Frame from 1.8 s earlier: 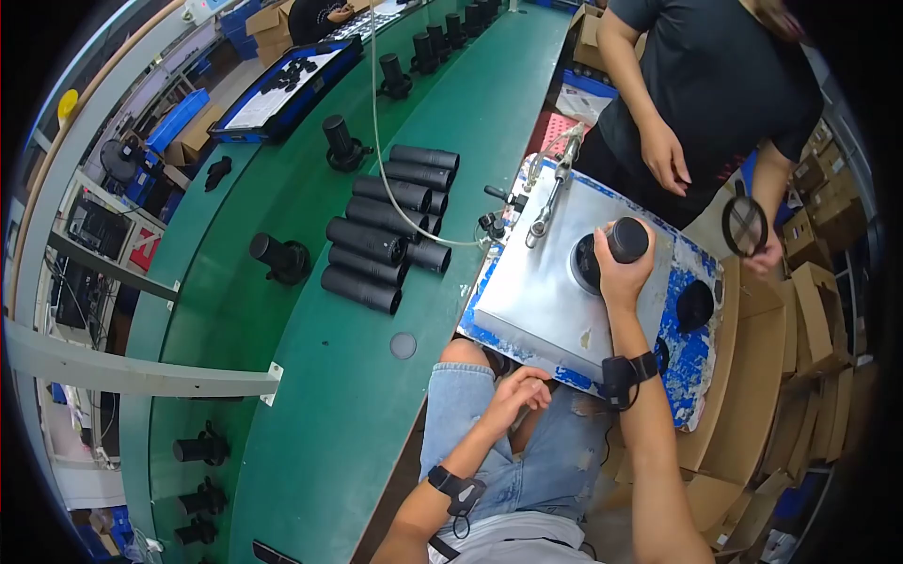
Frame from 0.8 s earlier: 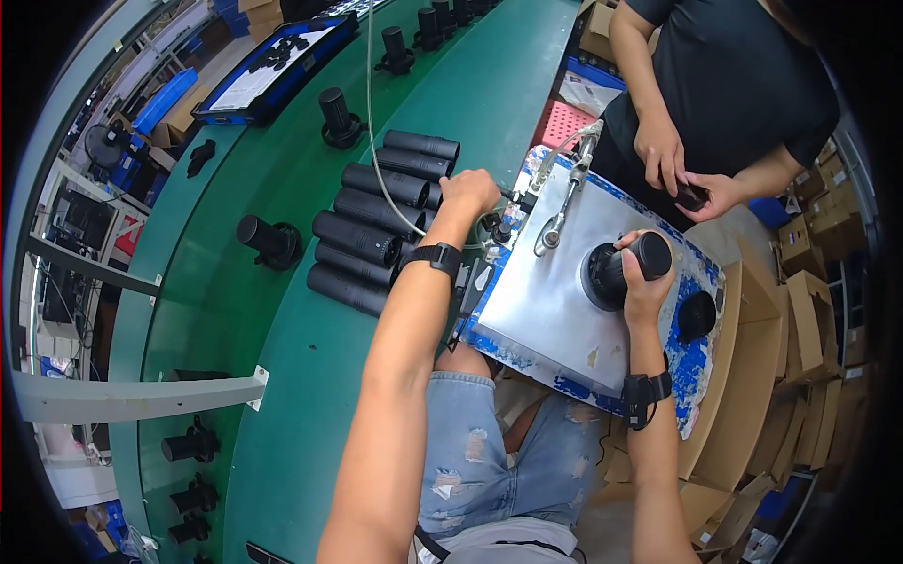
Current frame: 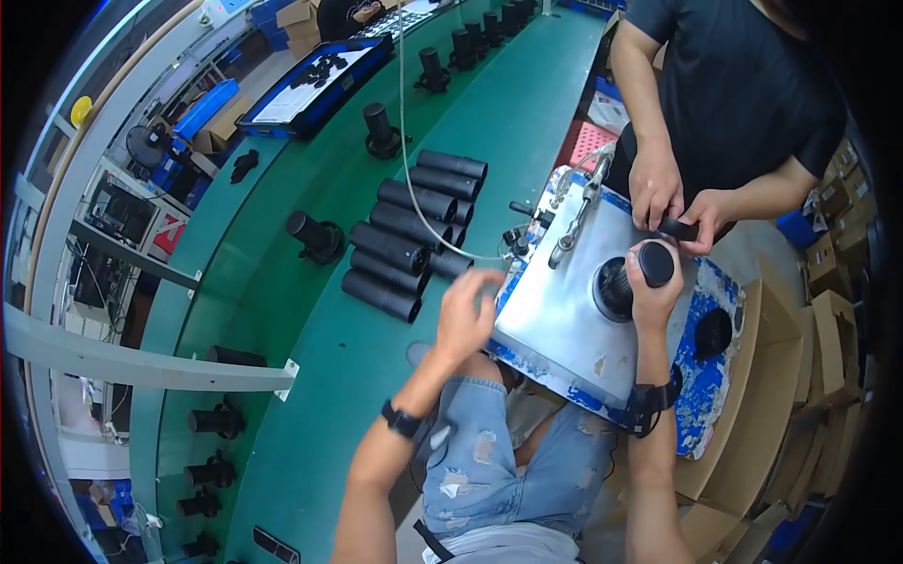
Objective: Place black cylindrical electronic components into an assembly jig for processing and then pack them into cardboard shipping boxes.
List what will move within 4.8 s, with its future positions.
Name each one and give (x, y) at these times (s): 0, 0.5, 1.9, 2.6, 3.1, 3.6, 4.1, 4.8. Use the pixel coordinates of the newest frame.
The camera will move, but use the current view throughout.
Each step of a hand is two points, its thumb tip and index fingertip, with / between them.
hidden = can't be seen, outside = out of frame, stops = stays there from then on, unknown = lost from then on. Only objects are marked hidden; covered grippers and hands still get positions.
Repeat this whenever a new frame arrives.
black cylindrical housing: (642, 272) (641, 279) (589, 400) (287, 268) (300, 254) stops
black cylindrical housing: (237, 358) (237, 358) (237, 358) (237, 358) (237, 358) (275, 347) (618, 510) (622, 482)
left hand: (485, 292)/(497, 278) (525, 212)/(514, 218) (553, 461)/(556, 387) (290, 279)/(254, 265) (240, 260)/(224, 263) (273, 318)/(262, 288) (562, 486)/(585, 425) (541, 462)/(569, 471)
right hand: (634, 257)/(643, 249) (629, 268)/(642, 251) (625, 428)/(608, 359) (578, 439)/(575, 430) (553, 423)/(548, 420) (547, 450)/(544, 441) (689, 468)/(632, 443) (676, 516)/(678, 436)

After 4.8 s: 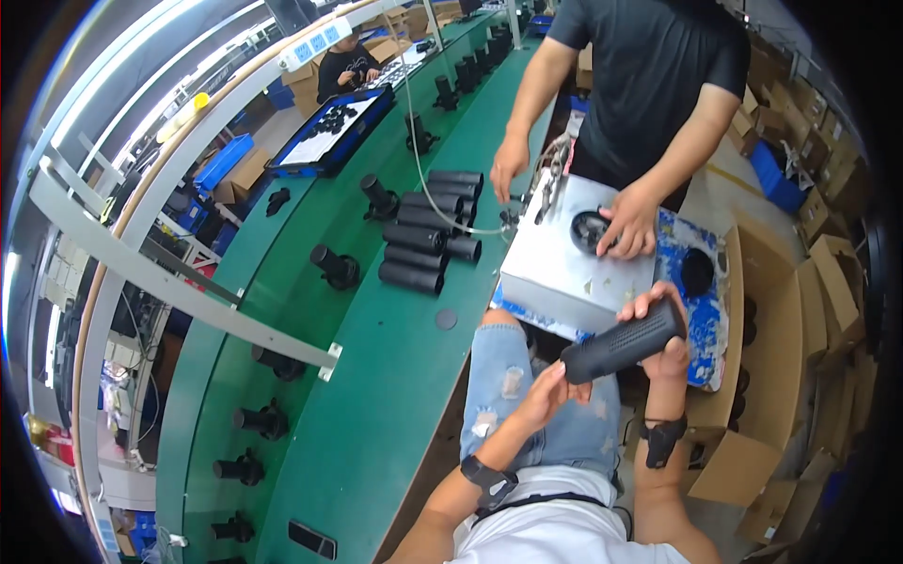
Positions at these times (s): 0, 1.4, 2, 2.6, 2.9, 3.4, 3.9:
black cylindrical housing: (624, 343) (644, 277) (613, 196) (601, 211) stops
left hand: (558, 364)/(586, 376) (568, 276)/(569, 268) (566, 281)/(567, 273) (570, 282)/(570, 272) (568, 282)/(570, 273) (526, 228)/(529, 222) (515, 199)/(509, 201)
right hand: (677, 346)/(654, 290) (624, 287)/(637, 261) (611, 195)/(616, 169) (591, 217)/(597, 195) (602, 199)/(605, 185) stops

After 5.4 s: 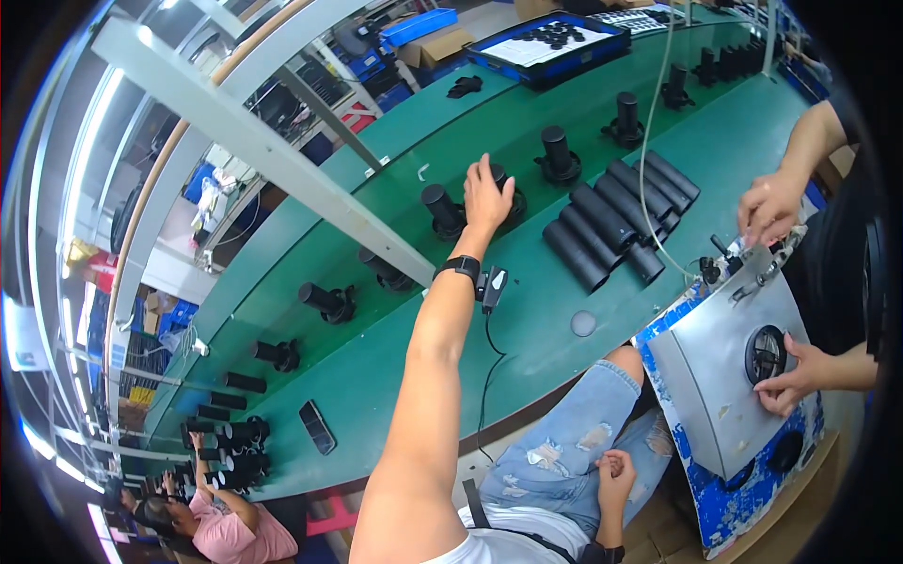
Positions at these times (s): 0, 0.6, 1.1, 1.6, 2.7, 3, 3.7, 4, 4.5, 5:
black cylindrical housing: (502, 195) (533, 167) stops
black cylindrical housing: (574, 255) (574, 255) (574, 255) (564, 250) (664, 463) (702, 476) (800, 396) (792, 349) stops
left hand: (509, 182)/(486, 156) (469, 379)/(461, 361) (595, 319)/(592, 288) (601, 297)/(597, 261) (630, 443)/(657, 439) (634, 480)/(660, 443) (648, 411)/(657, 424) (653, 426)/(656, 432) (647, 451)/(651, 444) (675, 375)/(679, 376)
right hand: (606, 460)/(608, 456) (613, 454)/(613, 452) (624, 448)/(624, 445) (613, 450)/(613, 447) (720, 457)/(709, 401) (741, 492)/(753, 440) (822, 405)/(835, 378) (789, 327)/(803, 321) (779, 346)/(782, 321) (786, 341)/(789, 335)

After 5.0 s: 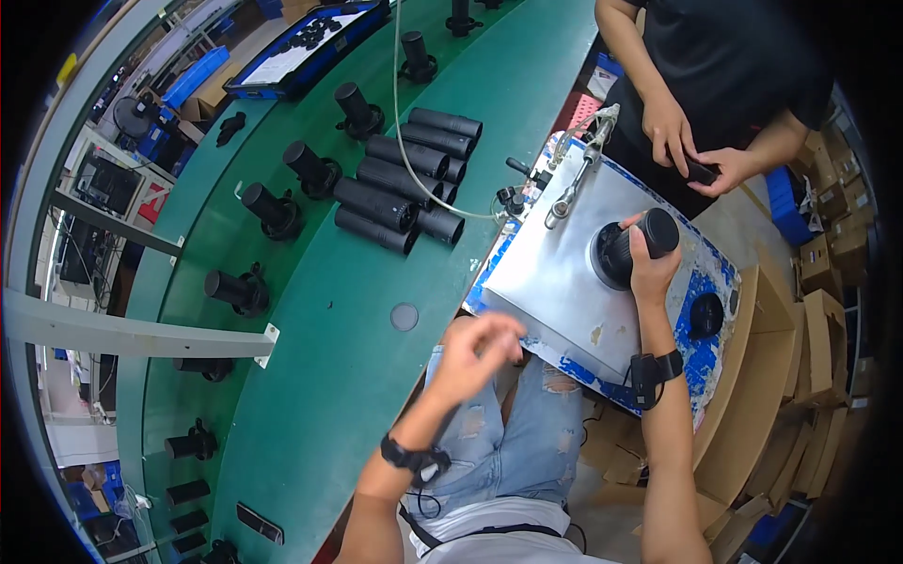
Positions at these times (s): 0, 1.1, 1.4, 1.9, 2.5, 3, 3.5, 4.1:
black cylindrical housing: (639, 243) (820, 239) (454, 511) (245, 314) (259, 225) (289, 216) (282, 220) (282, 220)
black cylindrical housing: (374, 231) (374, 231) (374, 231) (374, 231) (374, 231) (374, 231) (374, 231) (376, 249)
left hand: (511, 330)/(519, 327) (506, 140)/(510, 125) (500, 424)/(475, 360) (294, 267)/(262, 258) (288, 215)/(259, 205) (301, 232)/(275, 204) (399, 251)/(397, 222) (360, 234)/(359, 199)
right hand: (635, 229)/(637, 222) (783, 277)/(745, 208) (481, 451)/(483, 363) (515, 399)/(513, 388) (506, 406)/(509, 395) (497, 412)/(502, 399) stops

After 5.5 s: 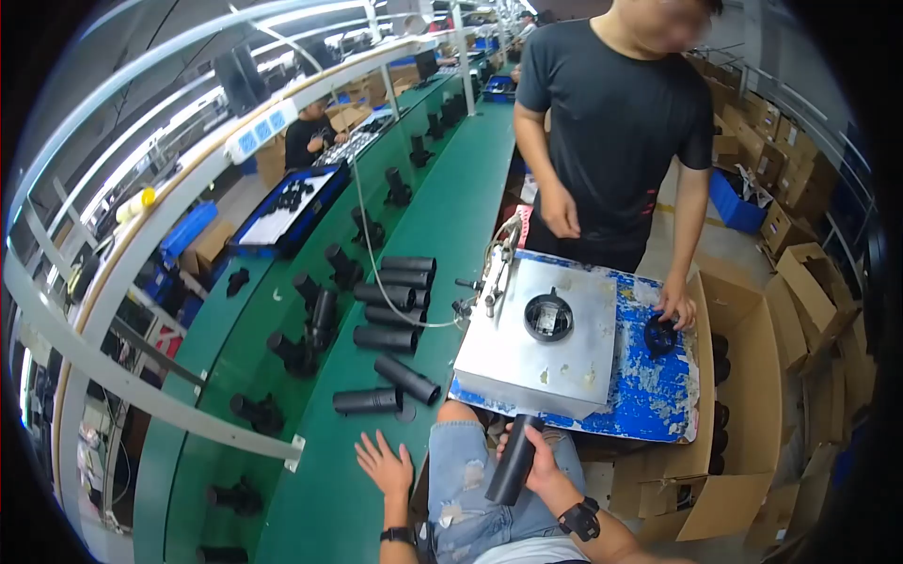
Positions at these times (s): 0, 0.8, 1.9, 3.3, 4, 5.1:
black cylindrical housing: (514, 460) (571, 415) (566, 288) (565, 301) (598, 265) (262, 393)
left hand: (402, 449)/(375, 434) (508, 421)/(552, 433) (537, 443)/(540, 438) (466, 277)/(457, 265) (451, 270)/(444, 262) (268, 390)/(243, 400)
right hand: (531, 427)/(512, 428) (632, 382)/(598, 349) (554, 274)/(566, 259) (552, 293)/(556, 276) (568, 269)/(567, 252) (545, 464)/(545, 444)

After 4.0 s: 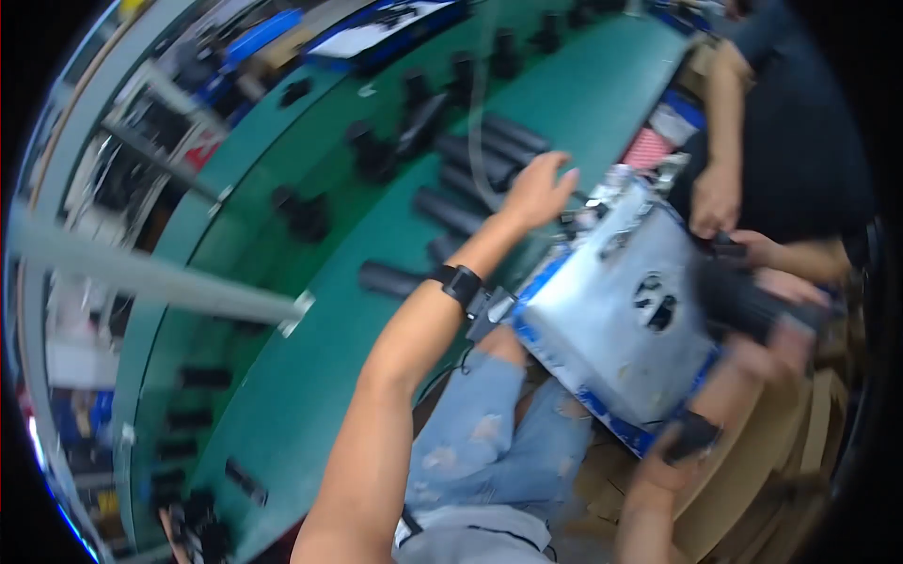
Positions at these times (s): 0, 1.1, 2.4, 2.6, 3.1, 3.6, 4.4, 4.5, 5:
black cylindrical housing: (748, 303) (281, 235) (309, 214) stops
black cylindrical housing: (205, 378) (205, 378) (239, 343) (305, 364) (585, 397) (686, 385) (686, 290) (684, 296) (685, 289)
left hand: (573, 178)/(565, 162) (284, 238)/(252, 245) (219, 361)/(199, 358) (225, 393)/(225, 377) (511, 487)/(537, 410) (572, 390)/(594, 404) (582, 416)/(588, 411) stops
right hand: (728, 294)/(738, 270) (554, 443)/(565, 422) (521, 431)/(526, 415) (529, 428)/(532, 419) (603, 451)/(554, 419) (718, 437)/(743, 389) (682, 283)/(707, 266) (678, 284)/(705, 272) (688, 267)/(698, 264)

